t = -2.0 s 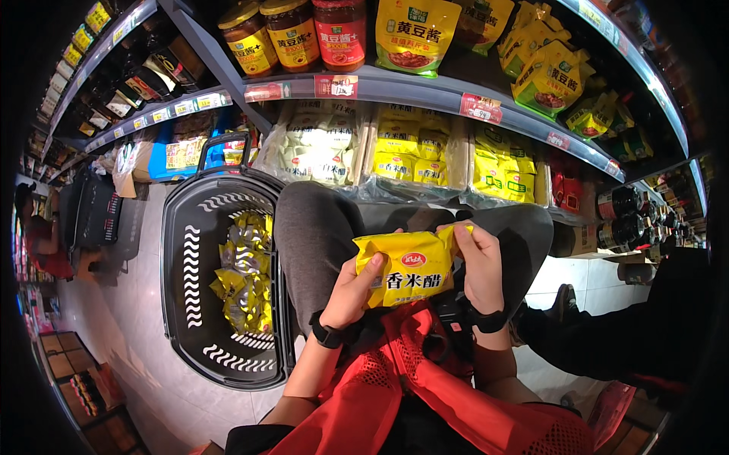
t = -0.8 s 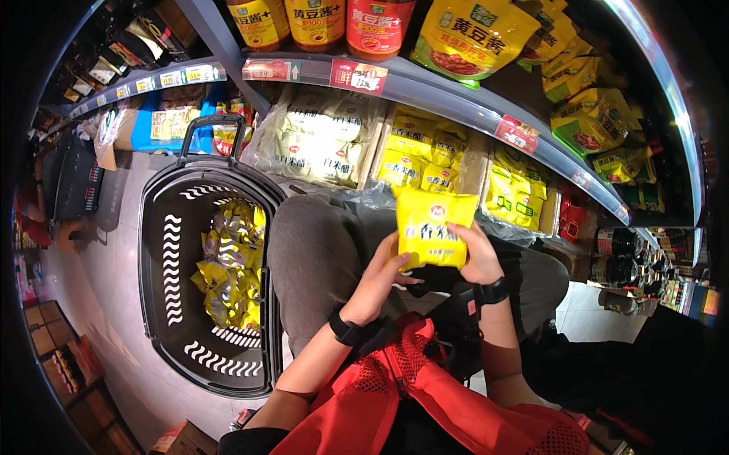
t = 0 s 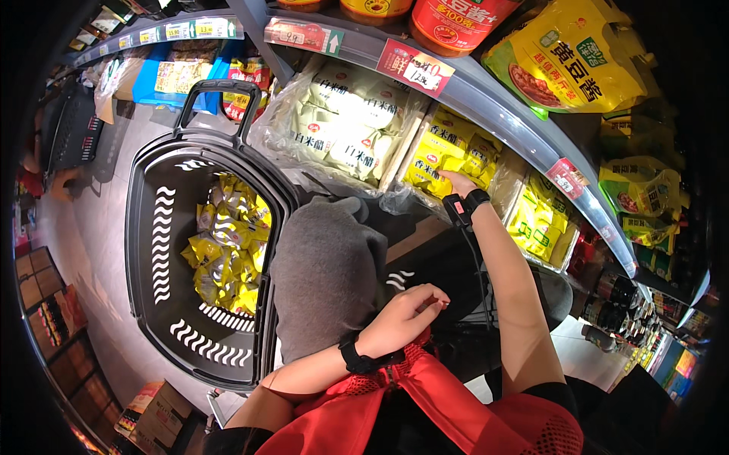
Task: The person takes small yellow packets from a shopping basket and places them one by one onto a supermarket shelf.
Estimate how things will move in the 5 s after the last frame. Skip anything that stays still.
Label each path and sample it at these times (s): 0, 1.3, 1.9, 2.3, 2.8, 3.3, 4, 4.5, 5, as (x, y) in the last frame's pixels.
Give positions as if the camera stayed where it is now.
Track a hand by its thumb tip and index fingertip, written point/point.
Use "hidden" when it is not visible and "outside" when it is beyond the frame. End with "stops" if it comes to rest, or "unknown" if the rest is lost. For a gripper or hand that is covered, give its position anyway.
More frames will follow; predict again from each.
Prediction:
yellow rice vinegar packet: (453, 174) (470, 194) stops
yellow rice vinegar packet: hidden hidden hidden (209, 242) (217, 315) (409, 420) (444, 372) (429, 358) (436, 336)
left hand: (436, 307)/(445, 302) (209, 223)/(211, 216) (241, 218)/(240, 218) (222, 230)/(217, 230) (179, 305)/(177, 307) (398, 433)/(395, 417) (428, 367)/(433, 329) (415, 342)/(419, 327) (425, 323)/(430, 301)
right hand: (437, 174)/(434, 174) (461, 172)/(448, 167) (427, 270)/(419, 265) (424, 271)/(413, 266) (409, 303)/(398, 295) (414, 383)/(384, 363) (457, 360)/(464, 337) (435, 356)/(443, 317) (445, 328)/(451, 305)

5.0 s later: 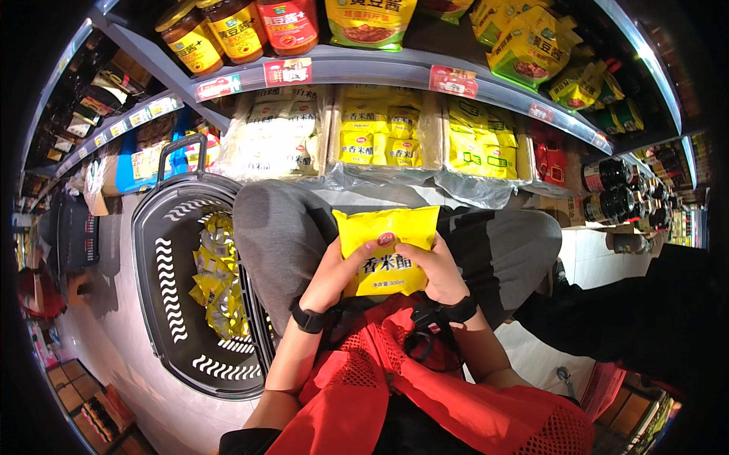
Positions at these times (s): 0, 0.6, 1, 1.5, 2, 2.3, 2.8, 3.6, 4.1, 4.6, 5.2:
yellow rice vinegar packet: (386, 251) (449, 143) (433, 145) (407, 154) (396, 158) (396, 158) (398, 147) stops
yellow rice vinegar packet: hidden hidden hidden hidden hidden hidden hidden hidden (221, 292) (185, 276) (396, 234)
left hand: (372, 245)/(377, 230) (384, 245)/(387, 238) (392, 245)/(393, 240) (395, 250)/(394, 243) (396, 254)/(392, 248) (397, 252)/(393, 247) (358, 250)/(367, 246) (257, 289)/(247, 276) (228, 283)/(218, 294) (162, 283)/(161, 268) (377, 244)/(363, 229)
right hand: (400, 248)/(400, 228) (427, 137)/(432, 131) (421, 157)/(423, 150) (405, 144)/(410, 143) (401, 170)/(389, 144) (401, 170)/(387, 151) (391, 143)/(387, 134) (389, 211)/(385, 210) (386, 211)/(380, 210) (397, 181)/(376, 179) (407, 240)/(402, 212)

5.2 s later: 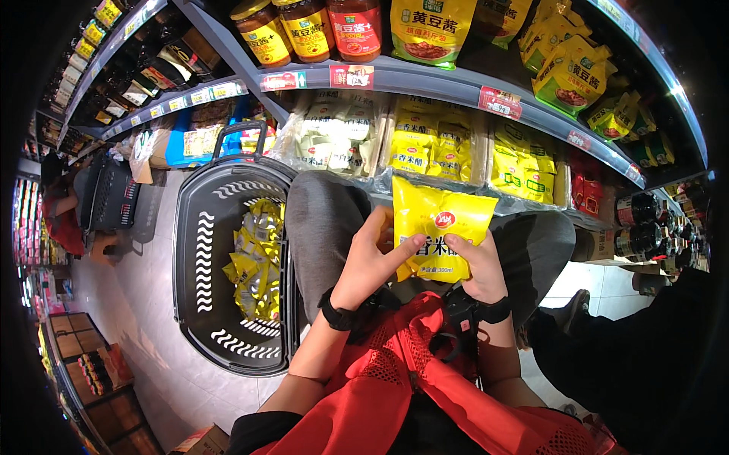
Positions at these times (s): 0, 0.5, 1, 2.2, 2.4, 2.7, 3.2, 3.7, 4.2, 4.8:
yellow rice vinegar packet: (439, 232) (435, 240) (475, 146) hidden hidden hidden hidden hidden hidden hidden
left hand: (421, 237)/(410, 224) (422, 227)/(422, 219) (422, 230)/(429, 231) (440, 233)/(438, 232) (439, 232)/(437, 229) (439, 235)/(438, 232) (276, 207)/(285, 202) (283, 249)/(275, 238) (280, 254)/(280, 254) (260, 249)/(255, 254)
right hand: (448, 239)/(446, 214) (445, 247)/(450, 219) (473, 148)/(467, 144) (454, 112)/(458, 106) (453, 108)/(457, 103) (454, 110)/(458, 107) (449, 181)/(446, 176) (424, 228)/(421, 231) (425, 250)/(423, 246) (420, 236)/(416, 233)

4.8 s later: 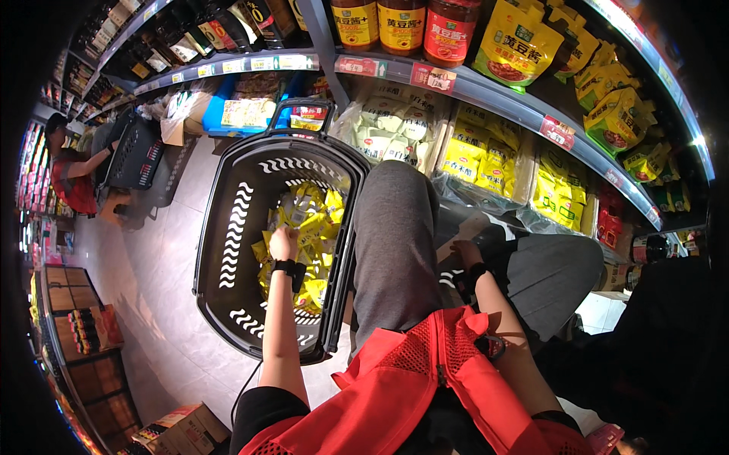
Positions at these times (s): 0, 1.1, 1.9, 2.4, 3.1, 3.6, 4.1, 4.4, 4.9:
yellow rice vinegar packet: (285, 241) (399, 231) (386, 233) (420, 241) (452, 239) (488, 198) (511, 163) (499, 160) (497, 150)
left hand: (295, 232)/(289, 235) (364, 243)/(357, 257) (382, 244)/(384, 226) (442, 295)/(440, 259) (435, 266)/(428, 228) (468, 220)/(470, 205) (481, 240)/(482, 232) (484, 242)/(484, 233) (486, 249)/(482, 240)
right hand: (455, 243)/(450, 240) (414, 231)/(412, 207) (435, 225)/(419, 213) (441, 241)/(433, 215) (478, 223)/(466, 213) (503, 197)/(494, 191) (514, 154)/(521, 153) (504, 157)/(516, 155) (489, 147)/(500, 137)

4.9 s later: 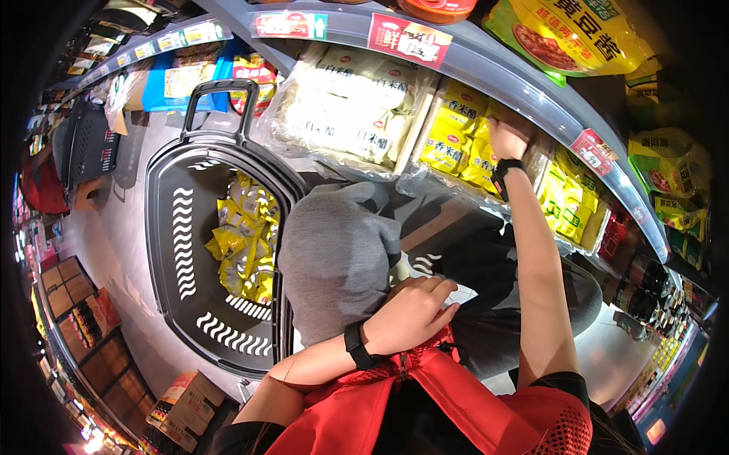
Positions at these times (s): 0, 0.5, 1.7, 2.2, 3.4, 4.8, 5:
yellow rice vinegar packet: hidden hidden hidden (244, 229) (185, 262) (486, 219) (496, 162)
left hand: (454, 307)/(453, 289) (453, 308)/(450, 288) (450, 327)/(457, 316) (265, 254)/(253, 233) (160, 307)/(170, 295) (466, 248)/(467, 248) (466, 255)/(471, 254)
right hand: (491, 118)/(507, 106) (496, 130)/(511, 122) (469, 155)/(462, 140) (468, 239)/(460, 234) (458, 269)/(444, 261) (501, 221)/(490, 213) (508, 169)/(502, 165)

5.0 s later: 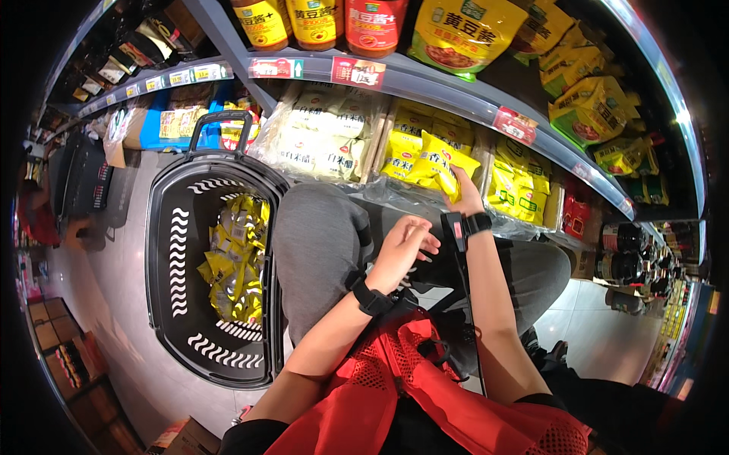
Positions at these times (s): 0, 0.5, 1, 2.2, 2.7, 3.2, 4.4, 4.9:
yellow rice vinegar packet: (443, 166) (412, 167) (396, 166) (401, 153) (407, 161) stops
yellow rice vinegar packet: hidden hidden hidden hidden hidden hidden (204, 253) (413, 260)
left hand: (423, 225)/(429, 227) (438, 238)/(441, 240) (433, 240)/(436, 242) (404, 229)/(410, 231) (248, 257)/(241, 252) (276, 216)/(276, 205) (199, 270)/(178, 254) (403, 266)/(393, 240)
right hand: (452, 168)/(448, 166) (414, 170)/(416, 172) (394, 159)/(389, 158) (402, 153)/(395, 157) (401, 195)/(392, 197) (400, 258)/(399, 258) (406, 213)/(395, 210) (420, 267)/(418, 239)

